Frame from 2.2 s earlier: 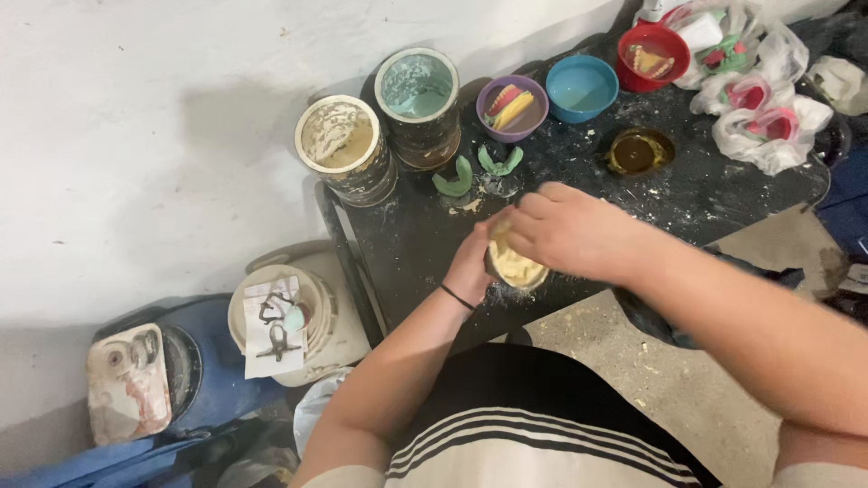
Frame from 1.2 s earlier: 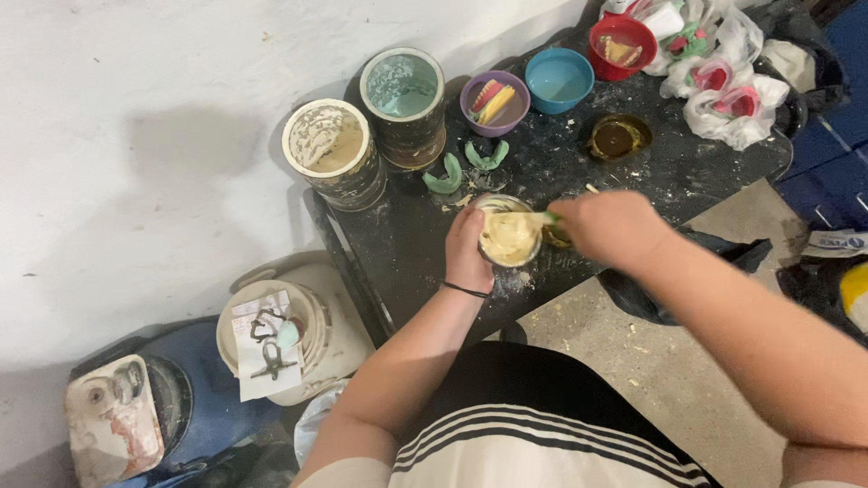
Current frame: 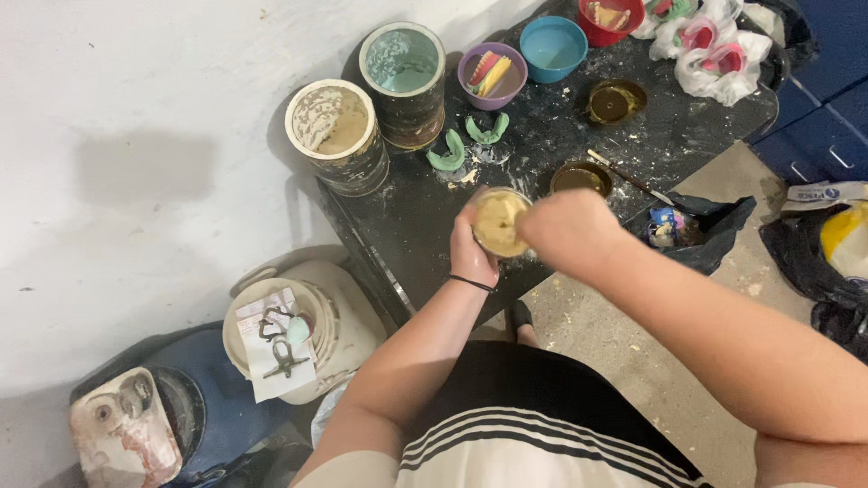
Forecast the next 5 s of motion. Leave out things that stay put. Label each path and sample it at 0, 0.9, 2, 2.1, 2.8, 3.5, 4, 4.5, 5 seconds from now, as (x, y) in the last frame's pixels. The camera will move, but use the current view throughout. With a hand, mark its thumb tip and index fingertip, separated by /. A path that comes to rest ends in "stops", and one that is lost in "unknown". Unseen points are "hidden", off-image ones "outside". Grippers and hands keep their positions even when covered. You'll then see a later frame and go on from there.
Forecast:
small metal mixing bowl: (502, 222) (569, 193) (541, 173) (541, 173) (550, 172) (544, 170) (542, 168) (553, 171) (553, 173)
green plastic spatula: hidden hidden hidden (587, 191) hidden hidden hidden (588, 146) (608, 168)
left hand: (471, 202)/(487, 188) (535, 178)/(545, 165) (501, 157)/(512, 150) (504, 156)/(515, 149) (515, 150)/(525, 147) (510, 153)/(520, 148) (505, 147)/(513, 145) (519, 153)/(527, 150) (523, 151)/(528, 146)
right hand: (540, 233)/(549, 240) (633, 175)/(644, 179) (612, 157)/(619, 164) (595, 168)/(602, 177) (586, 154)/(598, 154) (594, 141)/(602, 151) (614, 155)/(622, 167) (602, 136)/(611, 147) (628, 166)/(624, 168)

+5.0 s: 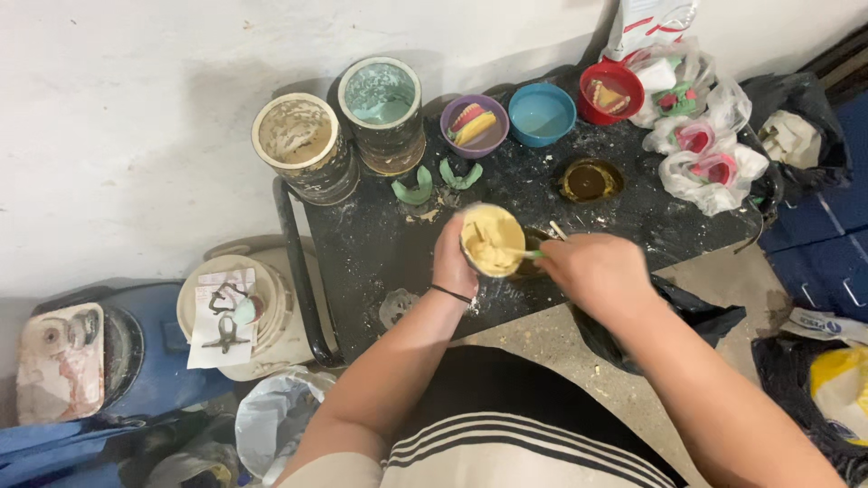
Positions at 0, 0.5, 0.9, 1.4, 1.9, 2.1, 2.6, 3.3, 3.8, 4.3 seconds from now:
small metal mixing bowl: (492, 240) (498, 237) (511, 237) (510, 241) (498, 216) (513, 228) (505, 221) (543, 236) (509, 226) (505, 228)
green plastic spatula: (529, 253) (556, 252) (545, 249) (582, 230) (548, 258) (547, 201) (558, 217) (557, 199) (538, 253) (540, 235)
left hand: (465, 211)/(477, 206) (460, 207)/(483, 203) (479, 203)/(500, 200) (485, 194)/(518, 204) (460, 182)/(495, 189) (474, 187)/(511, 200) (464, 177)/(505, 196) (516, 214)/(532, 200) (494, 209)/(482, 191) (482, 209)/(492, 192)
right hand: (547, 257)/(544, 258) (591, 268)/(570, 255) (563, 254)/(551, 260) (595, 246)/(587, 226) (557, 269)/(546, 250) (570, 221)/(562, 198) (595, 209)/(573, 204) (579, 200)/(565, 189) (545, 256)/(558, 268) (556, 236)/(558, 237)

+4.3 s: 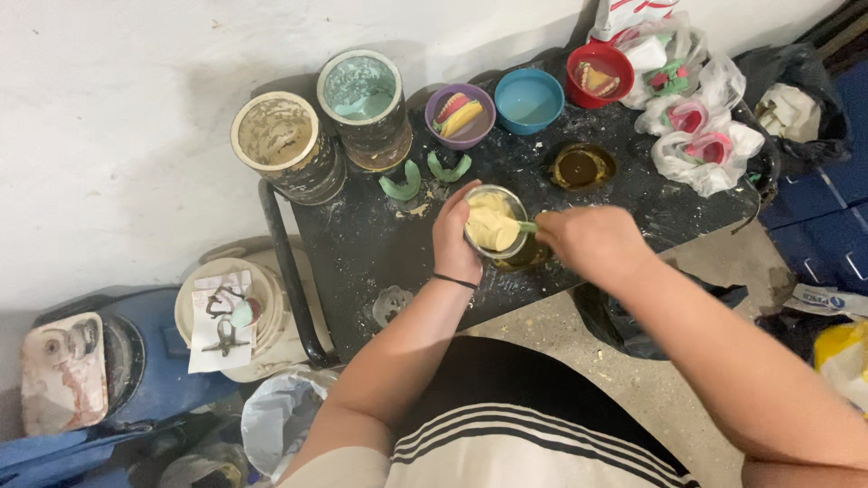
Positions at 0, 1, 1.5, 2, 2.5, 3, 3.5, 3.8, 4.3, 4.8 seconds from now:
small metal mixing bowl: (492, 221) (459, 220) (471, 222) (499, 232) (496, 217) (500, 205) (448, 210) (457, 215) (455, 216) (468, 213)
green plastic spatula: (528, 226) (557, 250) (554, 257) (526, 243) (529, 222) (527, 260) (546, 247) (550, 251) (551, 248) (570, 243)
left hand: (468, 203)/(478, 185) (413, 208)/(443, 203) (432, 202)/(451, 195) (475, 211)/(487, 193) (485, 201)/(482, 186) (467, 189)/(476, 169) (409, 204)/(428, 192) (419, 204)/(433, 188) (418, 205)/(433, 185) (426, 198)/(442, 181)
right hand: (544, 227)/(546, 228) (568, 262)/(561, 247) (570, 269)/(563, 255) (553, 253)/(537, 242) (545, 230)/(539, 226) (534, 265)/(522, 252) (569, 255)/(554, 242) (569, 257)/(551, 250) (573, 256)/(556, 247) (596, 258)/(587, 245)

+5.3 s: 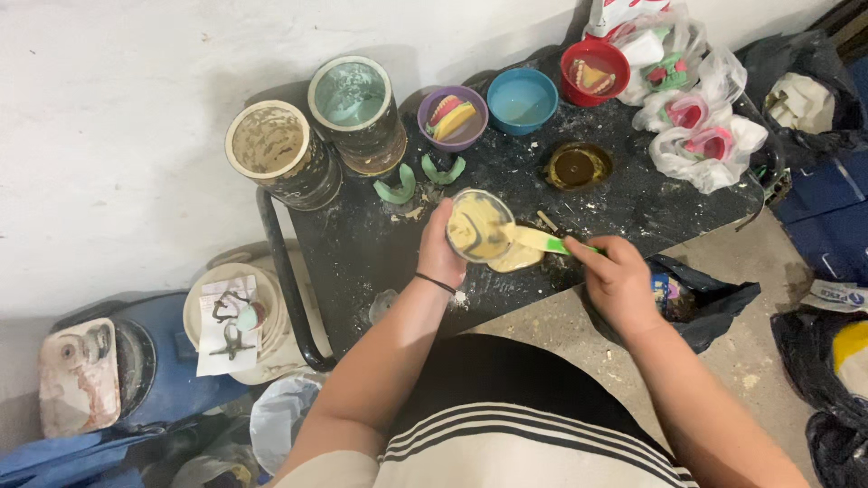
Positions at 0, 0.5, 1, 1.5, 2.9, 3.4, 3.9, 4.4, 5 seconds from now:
small metal mixing bowl: (479, 225) (480, 227) (512, 238) (535, 234) (497, 220) (438, 210) (437, 233) (447, 235) (457, 237)
green plastic spatula: (553, 244) (558, 251) (548, 212) (553, 193) (516, 249) (541, 240) (546, 247) (552, 237) (546, 248)
left hand: (450, 203)/(467, 198) (455, 197)/(477, 188) (517, 227)/(513, 194) (534, 204)/(540, 192) (484, 209)/(488, 183) (403, 197)/(416, 186) (404, 219)/(414, 205) (414, 216)/(427, 206) (429, 215)/(448, 213)
right hand: (590, 258)/(570, 246) (575, 263)/(568, 252) (564, 213)/(555, 202) (595, 190)/(573, 182) (519, 271)/(519, 254) (554, 252)/(545, 239) (560, 254)/(551, 248) (567, 246)/(555, 239) (573, 254)/(554, 245)

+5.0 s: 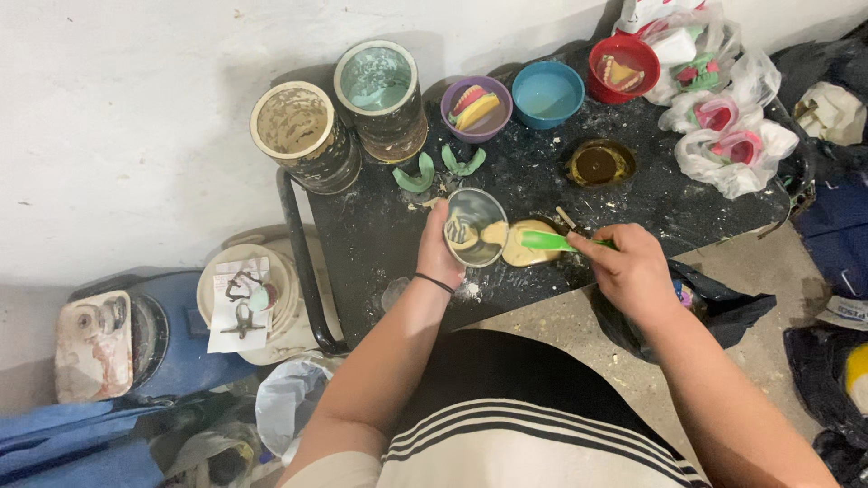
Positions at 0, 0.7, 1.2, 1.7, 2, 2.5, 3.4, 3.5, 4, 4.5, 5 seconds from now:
small metal mixing bowl: (475, 228) (457, 237) (455, 238) (493, 232) (483, 229) (459, 225) (454, 235) (455, 235) (461, 235) (461, 234) (471, 232)
green plastic spatula: (564, 243) (564, 242) (558, 265) (541, 241) (561, 248) (570, 240) (559, 243) (562, 240) (564, 238) (567, 254) (524, 241)
left hand: (448, 204)/(467, 203) (431, 215)/(447, 212) (431, 214)/(444, 211) (467, 205)/(479, 203) (459, 203)/(472, 204) (431, 200)/(453, 194) (423, 210)/(443, 204) (425, 211)/(444, 204) (433, 211)/(449, 204) (433, 212)/(448, 204) (445, 205)/(465, 203)
right hand: (592, 250)/(573, 240) (578, 257)/(575, 243) (565, 260)/(564, 264) (549, 254)/(544, 234) (581, 258)/(571, 247) (586, 243)/(583, 238) (584, 251)/(566, 246) (587, 250)/(571, 244) (587, 247)/(575, 237) (590, 266)/(578, 254) (549, 252)/(534, 237)

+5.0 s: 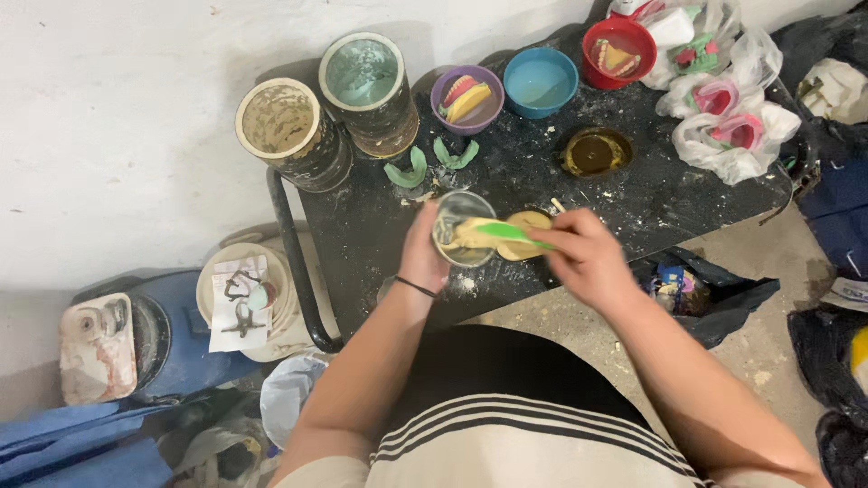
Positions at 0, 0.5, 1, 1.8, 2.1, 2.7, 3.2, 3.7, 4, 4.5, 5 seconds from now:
small metal mixing bowl: (464, 228) (463, 233) (428, 234) (427, 218) stops
green plastic spatula: (518, 236) (510, 243) (486, 239) (422, 218) stops
denture model on yellow and green plaster base: (464, 99) (464, 99) (464, 99) (464, 99) (463, 97) (471, 66) (481, 78) (556, 240) (571, 239) (585, 245) (613, 266)
left hand: (437, 202)/(457, 198) (442, 209)/(452, 204) (396, 219)/(406, 210) (405, 257)/(395, 245) (371, 274)/(371, 265) (375, 290)/(378, 280) (393, 288)/(397, 280) (529, 202)/(559, 196) (558, 225)/(570, 199) (582, 262)/(570, 220) (540, 278)/(501, 217)
right hand: (543, 247)/(527, 232) (522, 250)/(514, 237) (496, 249)/(482, 255) (440, 193)/(432, 184) (465, 87)/(455, 65) (475, 84)/(476, 52) (482, 96)/(494, 63) (575, 238)/(566, 229) (629, 251)/(652, 189) (595, 271)/(638, 193) (627, 261)/(630, 227)

